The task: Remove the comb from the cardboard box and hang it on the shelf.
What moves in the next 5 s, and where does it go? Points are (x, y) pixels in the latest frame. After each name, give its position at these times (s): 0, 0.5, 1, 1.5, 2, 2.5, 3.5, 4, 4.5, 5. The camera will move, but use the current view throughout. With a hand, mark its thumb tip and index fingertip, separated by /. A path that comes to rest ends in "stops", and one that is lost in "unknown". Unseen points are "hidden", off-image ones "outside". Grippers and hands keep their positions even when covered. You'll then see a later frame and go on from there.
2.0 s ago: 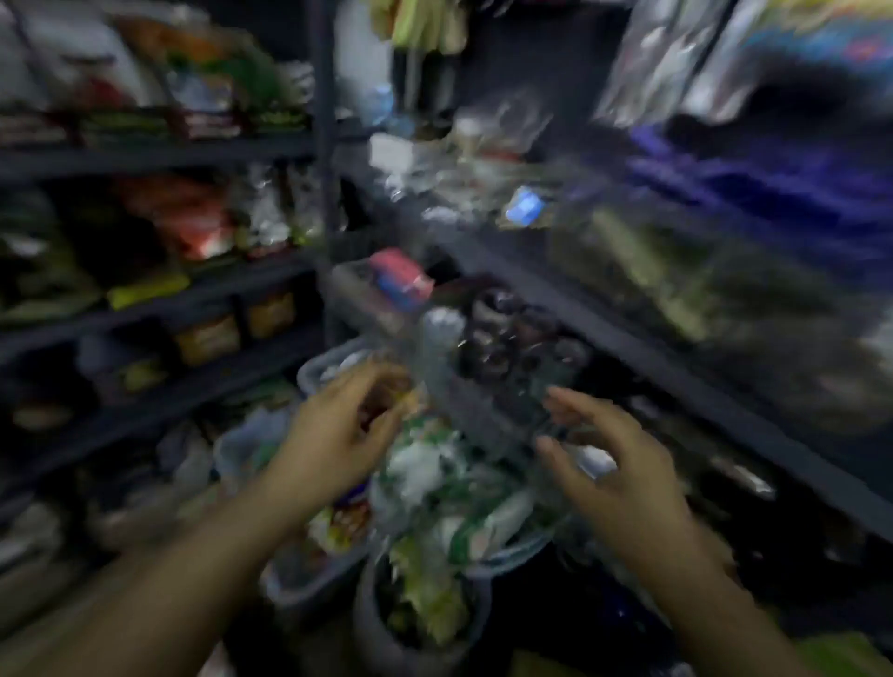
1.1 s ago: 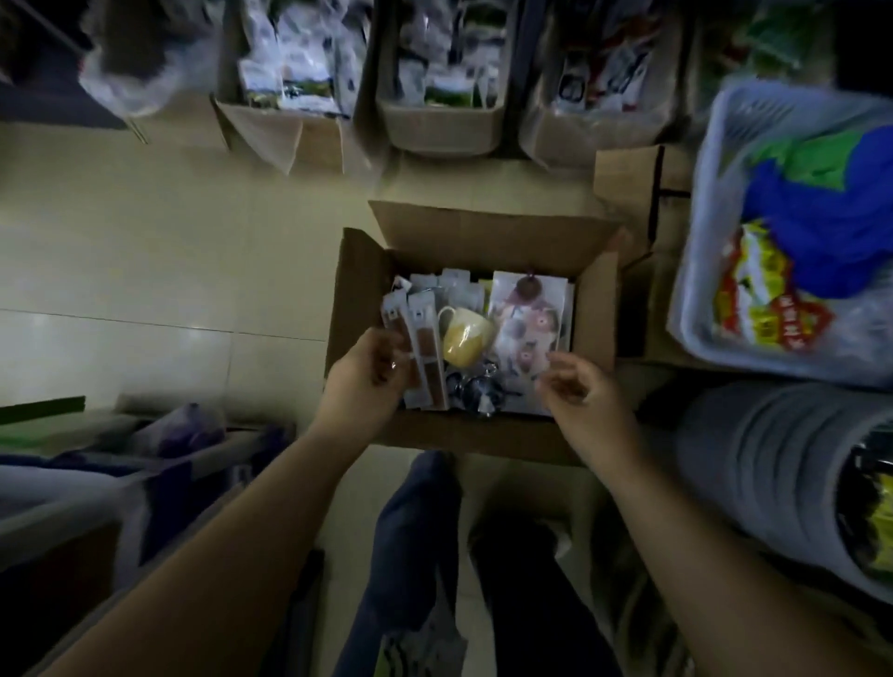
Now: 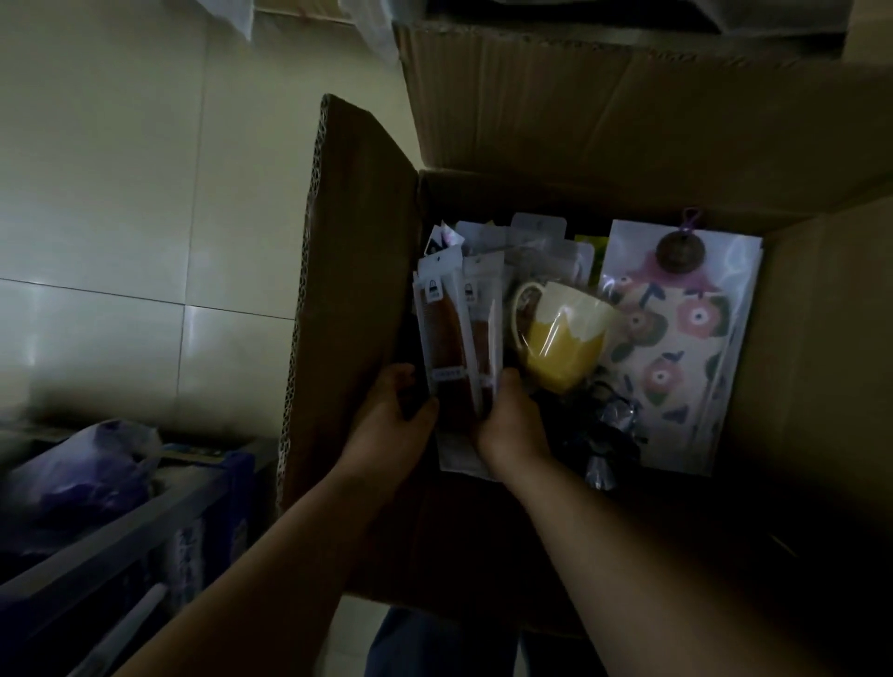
packaged wooden comb: (445, 357) (547, 417) hidden hidden hidden hidden hidden hidden hidden hidden
packaged wooden comb: (483, 352) (494, 419) hidden hidden hidden hidden hidden hidden hidden hidden
left hand: (433, 391)/(412, 356) (528, 412)/(539, 398) unknown
right hand: (459, 406)/(483, 382) (505, 502)/(523, 415) unknown

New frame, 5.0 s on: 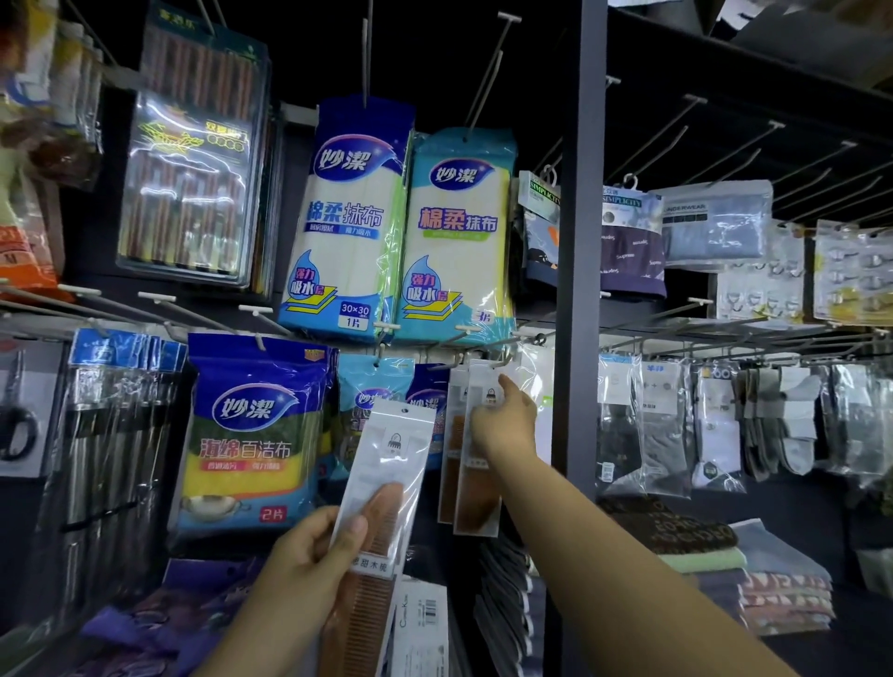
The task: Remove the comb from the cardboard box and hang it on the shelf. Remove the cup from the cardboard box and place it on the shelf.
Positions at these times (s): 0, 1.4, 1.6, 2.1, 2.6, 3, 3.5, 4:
packaged wooden comb: (481, 449) hidden hidden (456, 457) (456, 457) hidden hidden hidden
packaged wooden comb: (374, 547) (474, 469) (467, 464) (493, 467) (472, 452) (470, 441) hidden hidden
left hand: (364, 519)/(376, 514) (363, 542)/(371, 534) (362, 542)/(373, 536) (349, 541)/(360, 535) (280, 569)/(292, 564) (192, 655)/(199, 654) unknown
right hand: (482, 409)/(496, 374) (519, 377)/(532, 349) (524, 376)/(534, 349) (510, 394)/(517, 360) (478, 389)/(492, 363) (437, 469)/(446, 445) unknown

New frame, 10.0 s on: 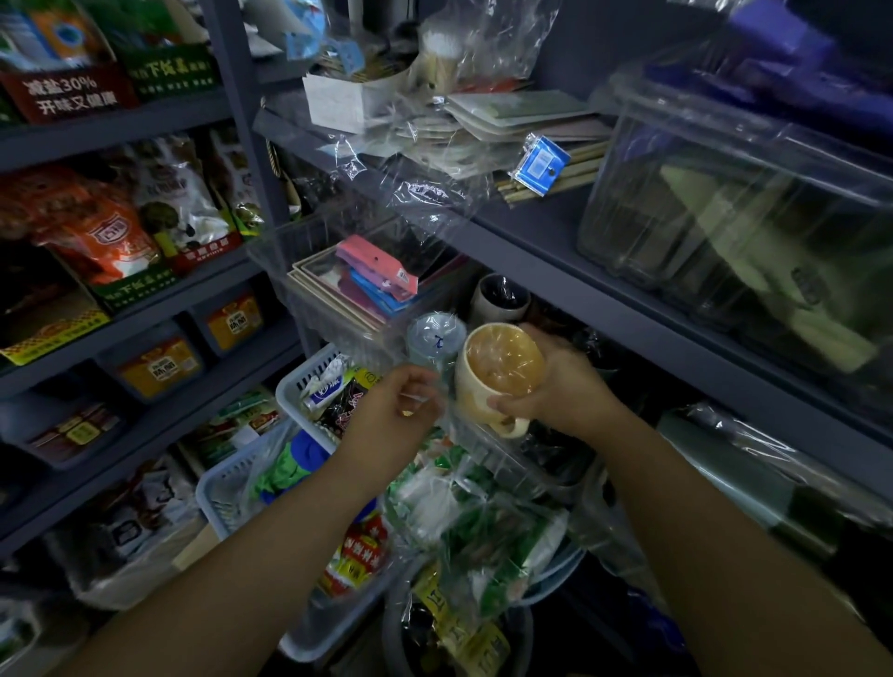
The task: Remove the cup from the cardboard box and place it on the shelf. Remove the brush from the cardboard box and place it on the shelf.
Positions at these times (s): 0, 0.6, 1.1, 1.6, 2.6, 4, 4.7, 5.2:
yellow and cream mug: (500, 377) (480, 388) (482, 384) (485, 392) hidden hidden hidden hidden
dark cup in plastic wrap: (553, 449) (553, 431) (553, 420) (553, 416) hidden hidden hidden hidden
left hand: (436, 399)/(443, 383) (431, 399)/(437, 386) (498, 421)/(498, 401) (502, 423)/(504, 407) outside outside outside outside
right hand: (488, 404)/(504, 338) (484, 394)/(503, 342) (584, 397)/(578, 396) (571, 386)/(571, 388) outside/(136, 676) outside outside outside

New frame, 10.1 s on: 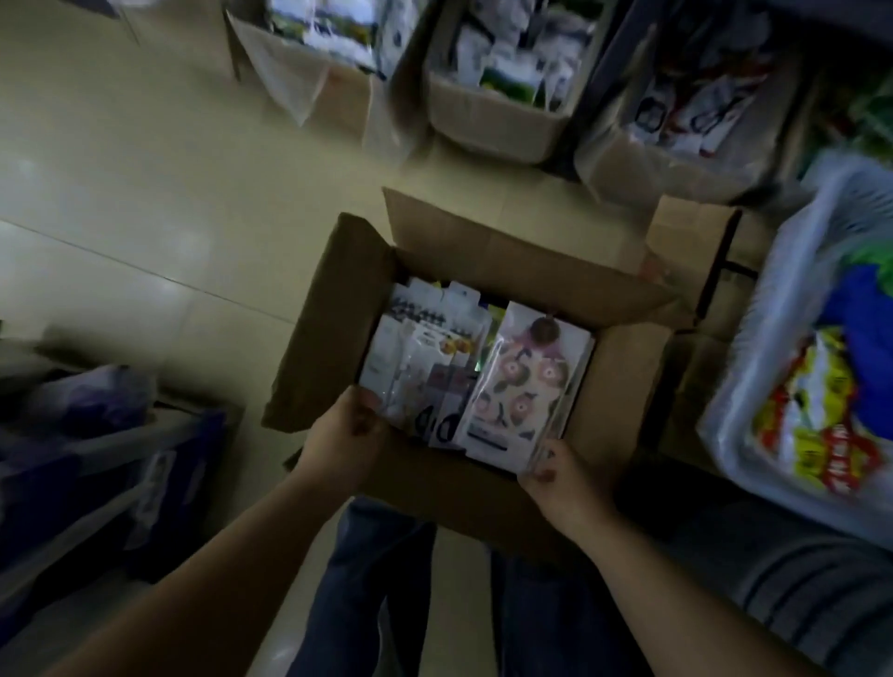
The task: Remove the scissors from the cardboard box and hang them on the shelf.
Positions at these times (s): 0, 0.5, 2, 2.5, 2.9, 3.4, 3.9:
bunch of carded black scissors: (431, 403) (431, 403) (408, 391) (391, 388) (389, 384) (386, 358) (427, 323)
bunch of carded black scissors: (453, 412) (453, 412) (453, 412) (453, 412) (448, 406) (478, 367) (551, 351)
left hand: (383, 414)/(383, 405) (385, 406)/(380, 398) (401, 396)/(400, 386) (385, 391)/(382, 378) (384, 388)/(380, 369) (379, 366)/(380, 346) (415, 320)/(415, 279)
right hand: (514, 470)/(529, 441) (484, 455)/(492, 428) (466, 425)/(467, 415) (458, 383)/(449, 355) (448, 387)/(441, 381) (493, 334)/(485, 330) (615, 245)/(620, 235)

